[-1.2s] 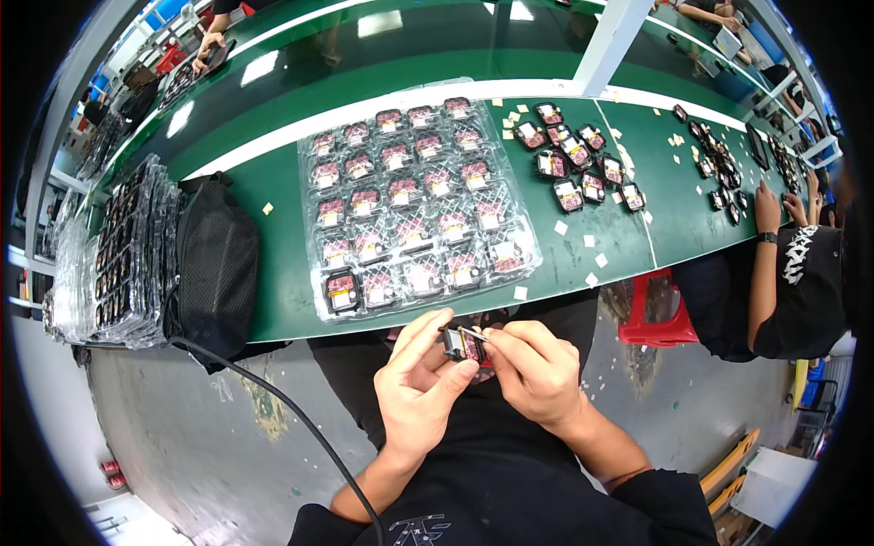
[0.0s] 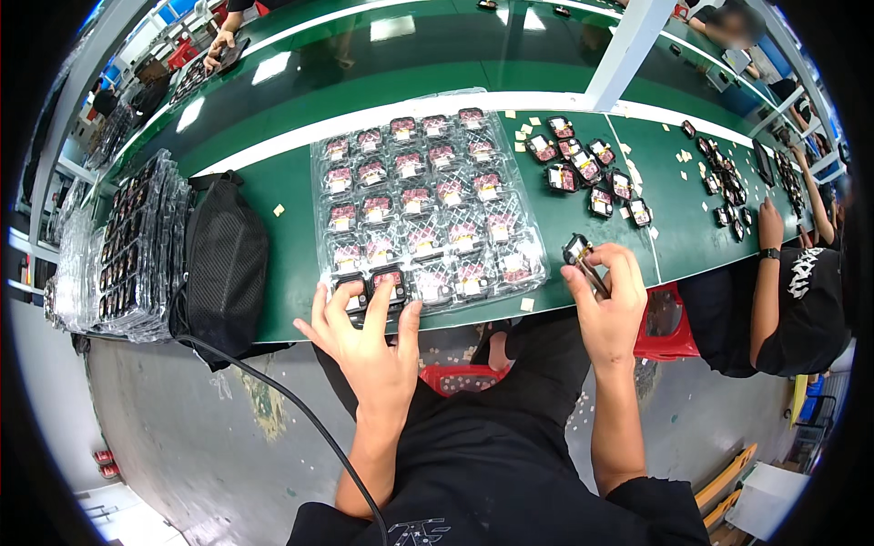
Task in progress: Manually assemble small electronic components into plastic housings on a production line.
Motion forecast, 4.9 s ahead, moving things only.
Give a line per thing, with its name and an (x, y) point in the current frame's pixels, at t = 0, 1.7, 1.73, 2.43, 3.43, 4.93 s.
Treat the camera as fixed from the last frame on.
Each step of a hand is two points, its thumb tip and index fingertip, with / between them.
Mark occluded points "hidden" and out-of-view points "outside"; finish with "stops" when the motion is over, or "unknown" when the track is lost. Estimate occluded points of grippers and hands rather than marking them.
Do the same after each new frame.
metal tweezers: (594, 278) (493, 346) (492, 346) (612, 243) (569, 332) (502, 340)
black housing with red circuit board: (579, 251) (478, 359) (478, 359) (453, 314) (433, 279) (433, 279)
black housing with red circuit board: (601, 202) (601, 202) (601, 202) (601, 202) (547, 309) (485, 349)
left hand: (409, 306)/(387, 286) (469, 384)/(467, 326) (471, 384)/(468, 326) (466, 335)/(446, 303) (518, 350)/(512, 318) (477, 371)/(466, 312)
right hand: (566, 273)/(588, 262) (503, 353)/(507, 342) (503, 353)/(507, 342) (603, 240)/(621, 216) (531, 332)/(555, 327) (515, 348)/(520, 337)

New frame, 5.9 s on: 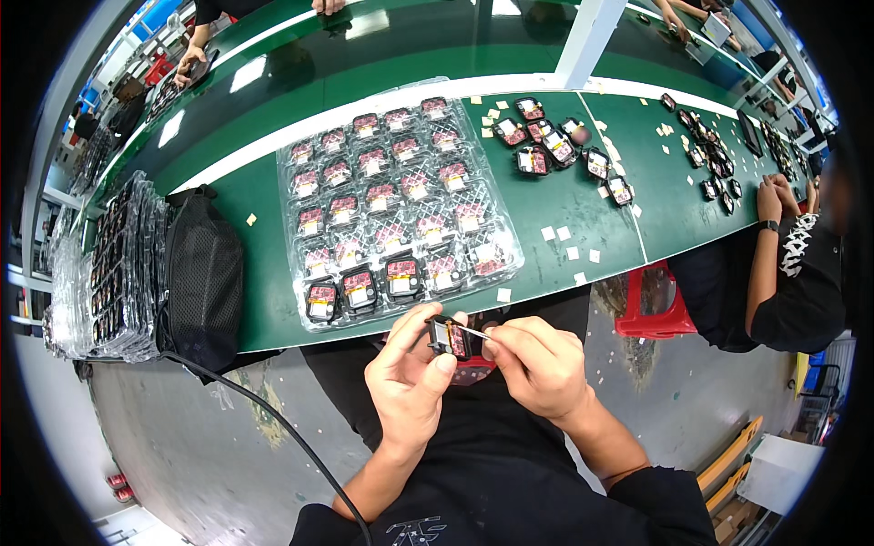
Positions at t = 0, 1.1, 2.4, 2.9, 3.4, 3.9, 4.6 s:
metal tweezers: (474, 332) (615, 213) (505, 325) (501, 323) (502, 327) (498, 326) (588, 220)
black housing with red circuit board: (449, 339) (450, 261) stops
black housing with red circuit board: (619, 191) (621, 190) (490, 331) (476, 332) (488, 338) (487, 337) (488, 278)
left hand: (453, 357)/(433, 305) (462, 283)/(455, 269) (498, 360)/(477, 296) (478, 358)/(460, 300) (489, 363)/(473, 305) (489, 362)/(473, 308) (490, 301)/(482, 276)
right hand: (491, 345)/(494, 332) (613, 212)/(628, 201) (506, 333)/(513, 318) (512, 328)/(522, 315) (510, 335)/(520, 324) (507, 335)/(514, 325) (584, 220)/(594, 199)

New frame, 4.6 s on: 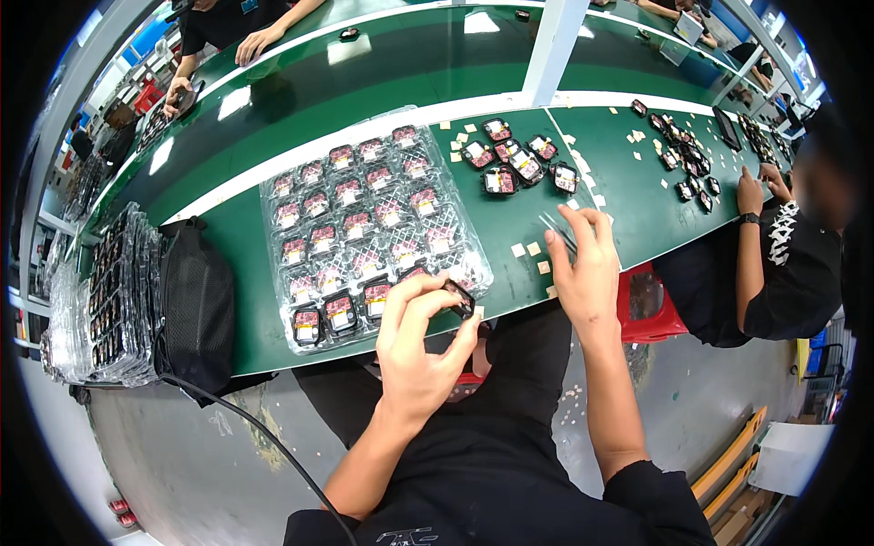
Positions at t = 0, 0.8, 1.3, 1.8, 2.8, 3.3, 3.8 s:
metal tweezers: (559, 233) (556, 265) (515, 345) (476, 329) (467, 333) (563, 206) (573, 239)
black housing with red circuit board: (457, 298) (465, 266) stops
black housing with red circuit board: (564, 177) (546, 234) (465, 329) (461, 338) (454, 343) (299, 291) (298, 284)
black housing with red circuit board: hidden (562, 178) (562, 178) (562, 178) (562, 178) (564, 179) (563, 222)
left hand: (464, 319)/(453, 296) (482, 304)/(484, 274) (463, 350)/(454, 300) (463, 362)/(444, 308) (462, 367)/(438, 317) (315, 302)/(293, 283) (316, 299)/(298, 285)
right hand: (554, 234)/(564, 213) (545, 249)/(562, 231) (481, 364)/(512, 306) (495, 336)/(496, 322) (483, 342)/(481, 328) (556, 210)/(570, 188) (556, 232)/(572, 222)

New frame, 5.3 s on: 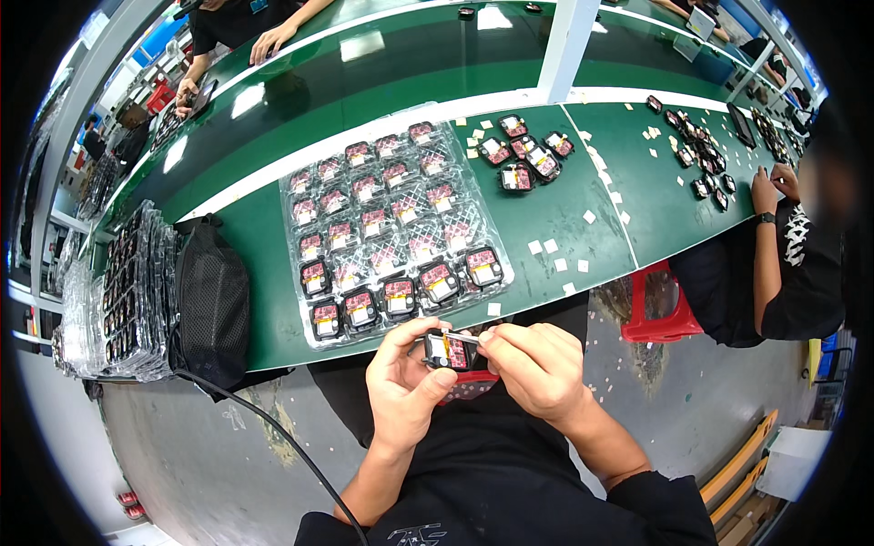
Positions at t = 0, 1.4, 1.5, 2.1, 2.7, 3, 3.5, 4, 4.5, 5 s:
metal tweezers: (466, 339) (473, 339) (473, 338) (473, 338) (528, 245) (523, 204) (537, 258) (516, 335) (486, 338) (473, 332)
black housing with red circuit board: (448, 351) (454, 351) (454, 350) (457, 347) (408, 331) (353, 281) (346, 265) stops
black housing with red circuit board: (515, 177) (515, 177) (515, 177) (515, 177) (515, 177) (517, 179) (523, 235) (472, 319) (446, 338) (457, 347)
left hand: (454, 377)/(428, 316) (457, 370)/(438, 319) (457, 369)/(438, 319) (458, 367)/(440, 319) (423, 355)/(388, 307) (372, 293)/(353, 278) (368, 284)/(348, 263) (466, 362)/(442, 299) (437, 364)/(443, 309) (447, 368)/(449, 314)
right hand: (492, 354)/(487, 335) (489, 345)/(492, 337) (489, 345)/(492, 337) (489, 347)/(491, 339) (528, 255)/(528, 237) (521, 218)/(527, 192) (523, 256)/(537, 241) (476, 347)/(500, 326) (480, 346)/(490, 323) (490, 341)/(492, 326)

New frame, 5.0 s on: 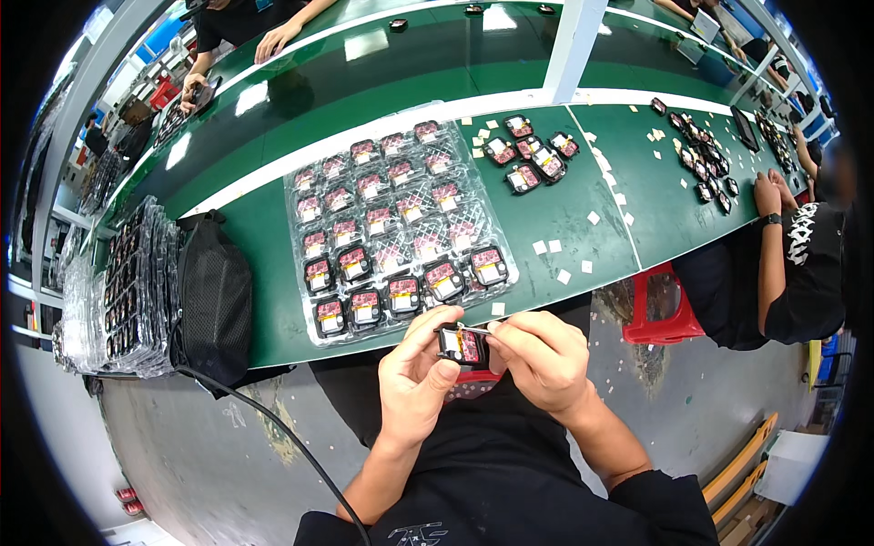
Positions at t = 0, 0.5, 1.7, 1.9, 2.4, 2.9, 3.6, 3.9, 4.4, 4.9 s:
left hand: (451, 366)/(453, 313) (448, 362)/(451, 314) (471, 362)/(453, 312) (473, 362)/(454, 311) (457, 358)/(447, 315) stops

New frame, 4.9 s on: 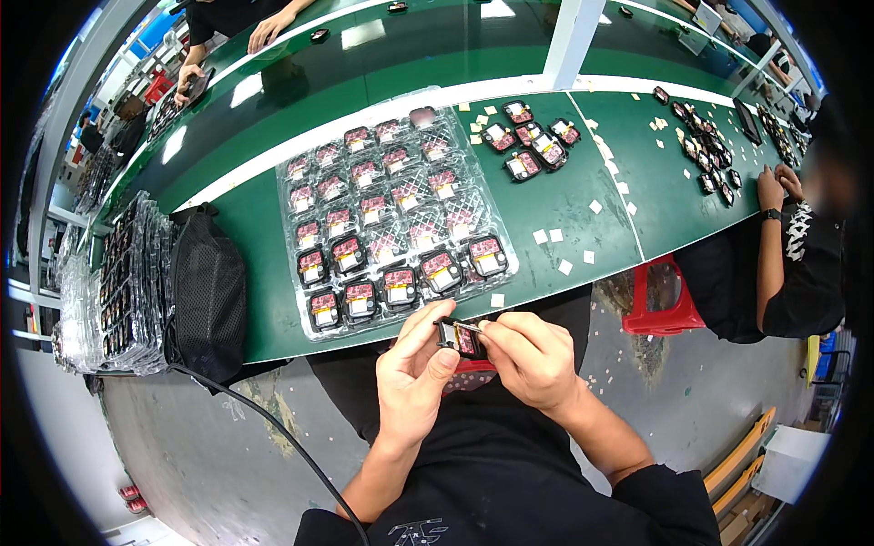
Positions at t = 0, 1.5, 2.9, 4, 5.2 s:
metal tweezers: (470, 326) (526, 310) (477, 315) (471, 310) (558, 205)
black housing with red circuit board: (460, 337) (389, 238) (389, 238) (389, 238) hidden
black housing with red circuit board: (522, 165) (497, 286) (453, 324) (453, 318) (428, 221)
black housing with red circuit board: (549, 147) (549, 147) (549, 147) (549, 147) (552, 186)
left hand: (452, 349)/(442, 305) (472, 307)/(464, 265) (451, 347)/(437, 290) (456, 341)/(435, 288) (438, 247)/(433, 218)
right hand: (485, 334)/(488, 325) (490, 317)/(506, 305) (494, 326)/(492, 311) (493, 324)/(489, 306) (547, 201)/(560, 191)

